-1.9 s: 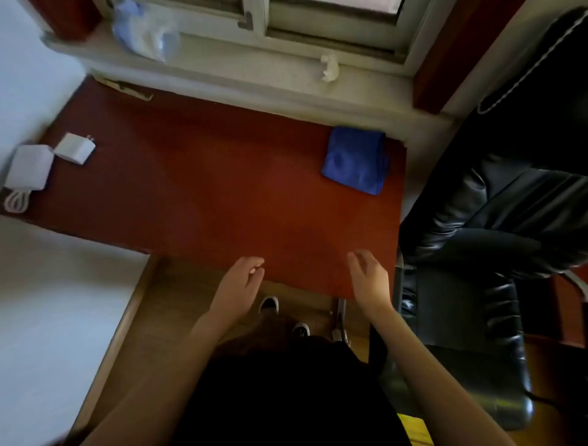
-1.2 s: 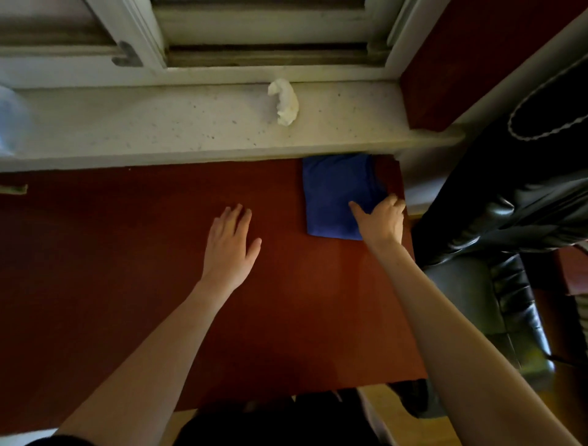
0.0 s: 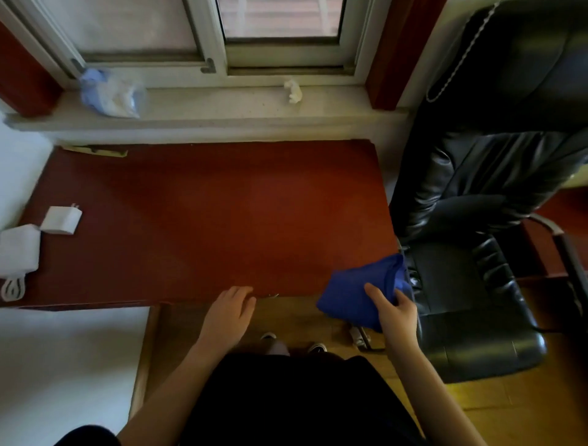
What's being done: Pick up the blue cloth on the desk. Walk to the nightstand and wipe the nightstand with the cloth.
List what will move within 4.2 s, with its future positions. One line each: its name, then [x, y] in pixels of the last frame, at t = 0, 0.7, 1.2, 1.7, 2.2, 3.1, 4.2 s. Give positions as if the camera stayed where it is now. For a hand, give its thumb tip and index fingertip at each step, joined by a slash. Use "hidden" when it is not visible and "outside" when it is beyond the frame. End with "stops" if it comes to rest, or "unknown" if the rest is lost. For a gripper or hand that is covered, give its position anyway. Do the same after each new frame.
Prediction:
blue cloth: [365, 292] outside outside outside outside outside outside
left hand: [254, 296]/[253, 286] [284, 321]/[288, 313] outside outside outside outside [547, 249]/[527, 244]
right hand: [368, 283]/[372, 286] outside outside outside outside outside outside

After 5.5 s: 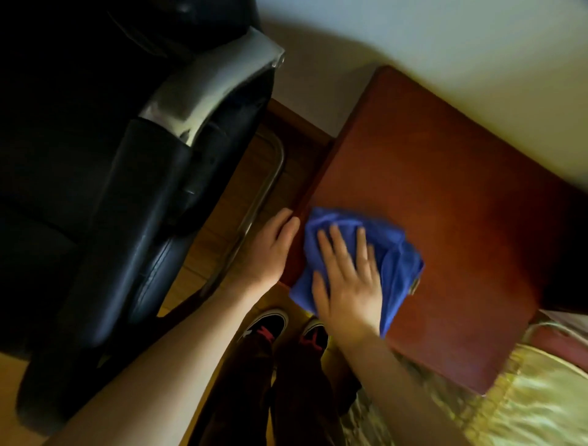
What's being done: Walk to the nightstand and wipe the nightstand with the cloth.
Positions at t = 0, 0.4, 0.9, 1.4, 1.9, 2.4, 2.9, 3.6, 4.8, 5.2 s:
blue cloth: [358, 265] [412, 126] [394, 261] [410, 268] [494, 171] [482, 247] [471, 333] [511, 342] [378, 259] [401, 202]
left hand: [295, 217]/[291, 205] [294, 219]/[292, 204] [295, 218]/[300, 215] [294, 220]/[295, 213] [292, 218]/[298, 221] [297, 218]/[291, 212] [296, 221]/[314, 230] [302, 227]/[317, 241] [295, 220]/[305, 220] [294, 219]/[291, 208]
right hand: [319, 267]/[326, 231] [380, 119]/[389, 88] [356, 261]/[356, 229] [374, 266]/[380, 232] [470, 155]/[477, 126] [449, 235]/[456, 207] [434, 330]/[443, 298] [473, 330]/[489, 302] [339, 256]/[345, 220] [423, 215]/[468, 198]

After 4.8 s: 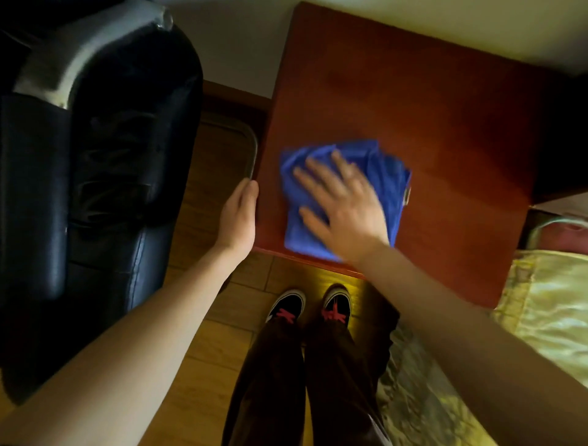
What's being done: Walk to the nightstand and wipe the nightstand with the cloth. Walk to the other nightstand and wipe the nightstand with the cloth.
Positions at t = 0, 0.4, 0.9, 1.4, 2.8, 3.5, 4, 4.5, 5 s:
blue cloth: [345, 199] [345, 133] [346, 131] hidden hidden hidden hidden hidden outside
left hand: [255, 185]/[267, 183] [253, 183]/[252, 176] [253, 184]/[254, 178] unknown
right hand: [304, 206]/[302, 170] [367, 137]/[412, 107] [346, 157]/[359, 165] unknown

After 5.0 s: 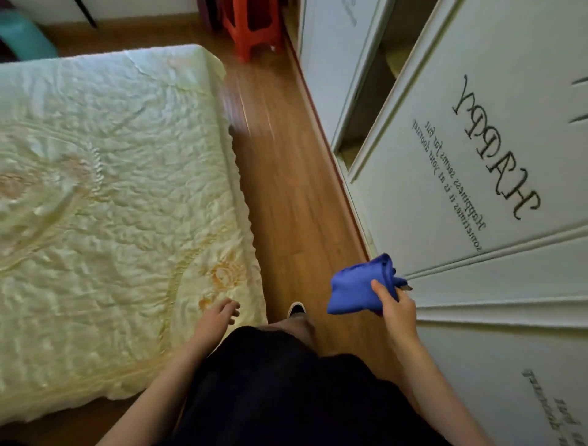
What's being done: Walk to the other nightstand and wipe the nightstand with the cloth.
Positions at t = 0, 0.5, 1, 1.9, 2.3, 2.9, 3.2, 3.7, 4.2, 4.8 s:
blue cloth: [363, 286] [399, 152] [337, 37] outside outside outside outside outside outside outside
left hand: [234, 303]/[243, 311] [282, 165]/[290, 173] [253, 103]/[260, 108] outside outside outside outside outside outside outside
right hand: [373, 283]/[374, 282] [404, 145]/[405, 147] [342, 30]/[342, 37] outside outside outside outside outside outside outside

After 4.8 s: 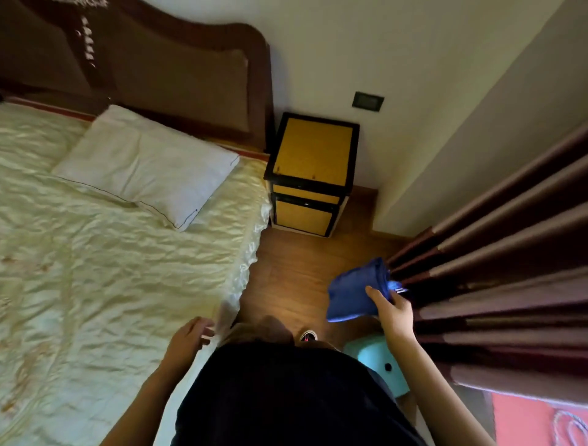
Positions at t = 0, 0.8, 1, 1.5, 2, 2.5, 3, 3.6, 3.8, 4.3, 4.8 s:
blue cloth: [360, 292] [331, 137] [331, 166] [336, 158] [335, 159] [333, 129] [319, 139] [307, 156] [301, 126] [299, 164] [293, 135]
left hand: [206, 323]/[216, 330] [275, 156]/[274, 157] [279, 155]/[275, 160] [273, 154]/[274, 163] [273, 152]/[273, 160] [272, 154]/[272, 161] [272, 155]/[272, 163] [273, 154]/[272, 161] [272, 154]/[272, 161] [271, 153]/[272, 158] [269, 155]/[271, 164]
right hand: [368, 290]/[369, 291] [334, 137]/[338, 140] [335, 173]/[337, 175] [322, 162]/[326, 152] [323, 161]/[325, 153] [320, 129]/[323, 122] [304, 140]/[307, 131] [292, 162]/[291, 152] [285, 128]/[286, 120] [283, 172]/[282, 161] [280, 141]/[280, 130]

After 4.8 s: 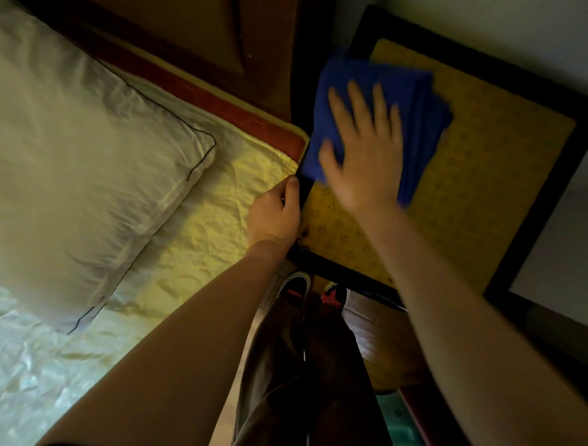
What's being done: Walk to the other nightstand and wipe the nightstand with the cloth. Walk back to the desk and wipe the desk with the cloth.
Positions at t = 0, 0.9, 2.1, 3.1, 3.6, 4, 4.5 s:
blue cloth: [376, 129] [412, 219] hidden outside outside outside outside
left hand: [290, 178]/[294, 188] [292, 179]/[296, 212] unknown
right hand: [329, 142]/[341, 97] [364, 224]/[384, 185] unknown

